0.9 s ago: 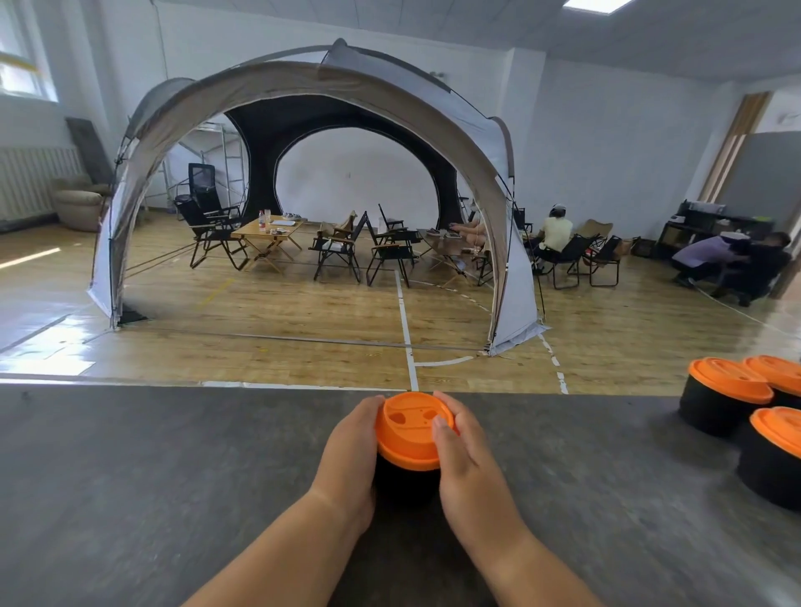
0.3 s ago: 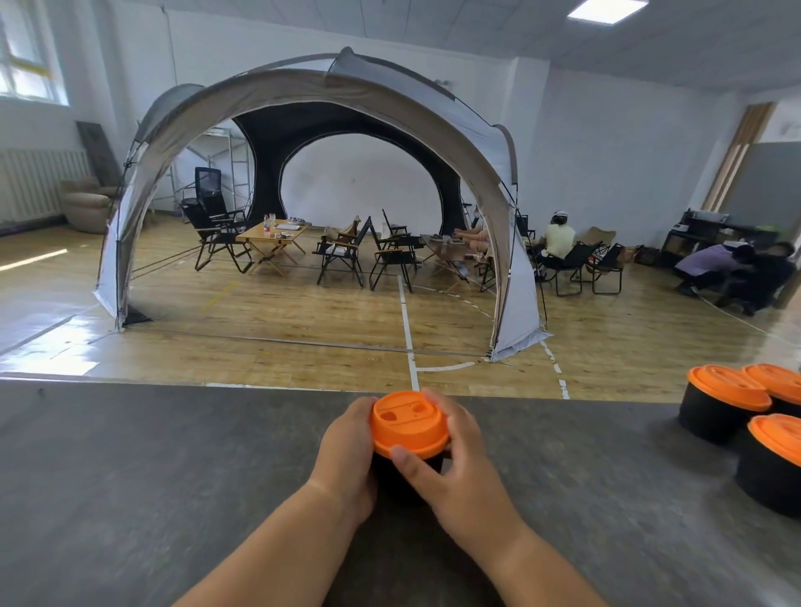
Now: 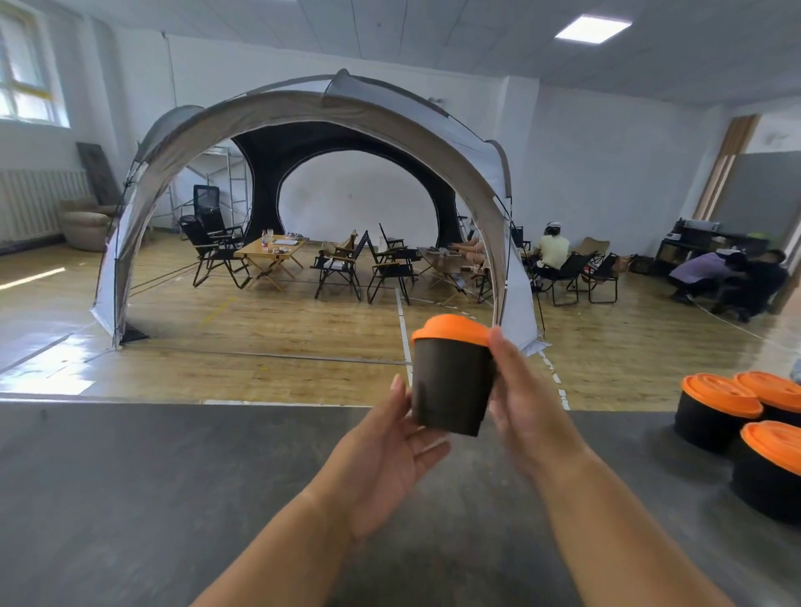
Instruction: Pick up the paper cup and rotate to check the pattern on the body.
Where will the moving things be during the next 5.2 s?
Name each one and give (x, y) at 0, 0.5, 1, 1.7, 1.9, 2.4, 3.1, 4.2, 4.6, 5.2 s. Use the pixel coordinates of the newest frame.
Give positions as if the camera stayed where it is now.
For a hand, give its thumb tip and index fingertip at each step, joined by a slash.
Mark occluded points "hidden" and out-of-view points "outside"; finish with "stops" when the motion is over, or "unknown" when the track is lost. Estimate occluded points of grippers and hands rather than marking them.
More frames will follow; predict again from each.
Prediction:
black paper cup with orange lid: (452, 375) (431, 371) (438, 387) (439, 392) (452, 387) (434, 395) (443, 380) (448, 386) (438, 380) (457, 386)
left hand: (402, 378)/(445, 389) (418, 390)/(443, 393) (430, 391)/(421, 363) (440, 396)/(419, 373) (423, 394)/(445, 392) (439, 405)/(415, 385) (419, 397)/(435, 390) (422, 390)/(441, 392) (430, 406)/(433, 393) (436, 411)/(441, 397)
right hand: (488, 326)/(451, 334) (462, 339)/(414, 357) (474, 341)/(440, 357) (468, 337)/(432, 357) (487, 345)/(430, 364) (468, 334)/(436, 360) (489, 350)/(447, 354) (483, 345)/(448, 358) (486, 350)/(460, 353) (493, 357)/(454, 360)

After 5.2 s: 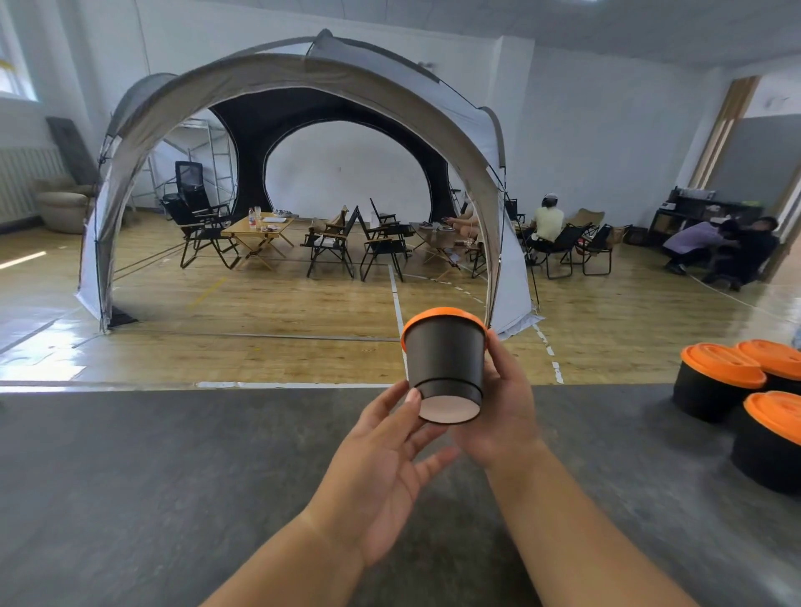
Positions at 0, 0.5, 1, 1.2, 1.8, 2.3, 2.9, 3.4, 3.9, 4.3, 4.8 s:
black paper cup with orange lid: (446, 364) (430, 362) (427, 356) (421, 357) (424, 361) (449, 365) (444, 294) (443, 218) (772, 365) outside outside
left hand: (422, 392)/(428, 376) (421, 387)/(390, 358) (413, 388)/(411, 380) (440, 398)/(384, 354) (437, 387)/(391, 357) (422, 396)/(430, 376) (389, 333)/(385, 321) (428, 295)/(402, 264) outside/(742, 364) outside outside
right hand: (484, 332)/(442, 336) (455, 317)/(443, 322) (470, 328)/(445, 332) (456, 313)/(435, 317) (472, 308)/(442, 310) (485, 323)/(430, 333) (510, 229)/(446, 252) (579, 112)/(453, 167) outside/(795, 281) outside outside

